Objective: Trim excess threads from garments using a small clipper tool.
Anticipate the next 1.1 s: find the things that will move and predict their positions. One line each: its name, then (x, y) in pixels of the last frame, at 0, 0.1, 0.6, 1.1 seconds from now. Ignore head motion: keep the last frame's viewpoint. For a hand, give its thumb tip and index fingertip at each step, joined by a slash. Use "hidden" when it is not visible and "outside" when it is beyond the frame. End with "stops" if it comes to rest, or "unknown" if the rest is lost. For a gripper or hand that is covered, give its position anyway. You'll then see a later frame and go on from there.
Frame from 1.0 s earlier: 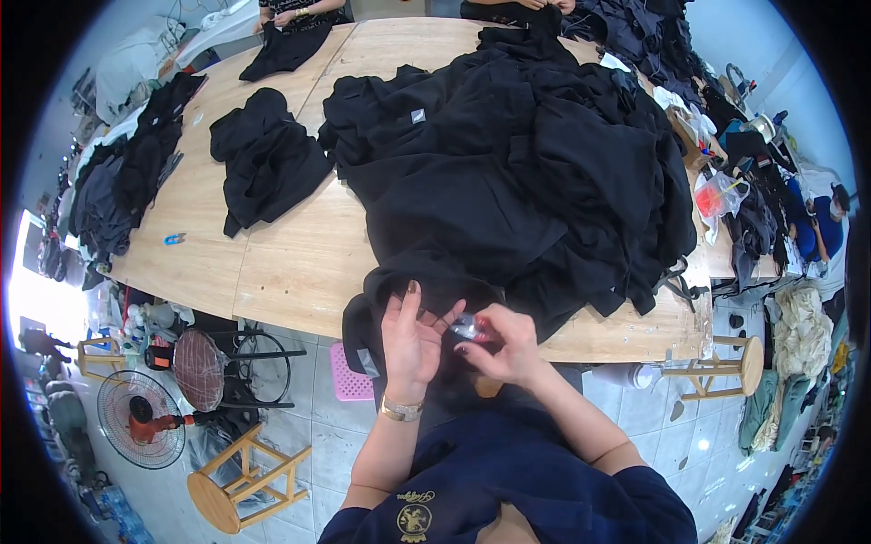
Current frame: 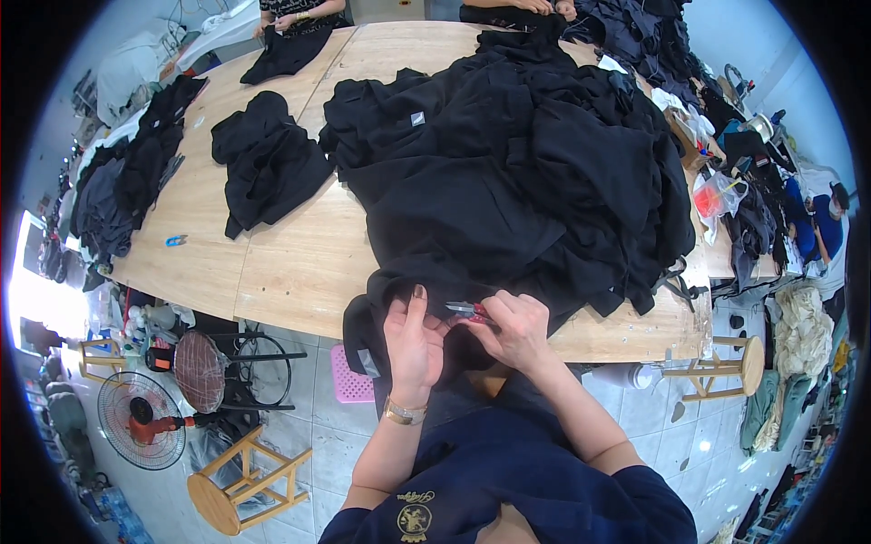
right hand: (463, 322)/(488, 316) (464, 322)/(488, 317) (466, 321)/(489, 316) (445, 316)/(457, 308)

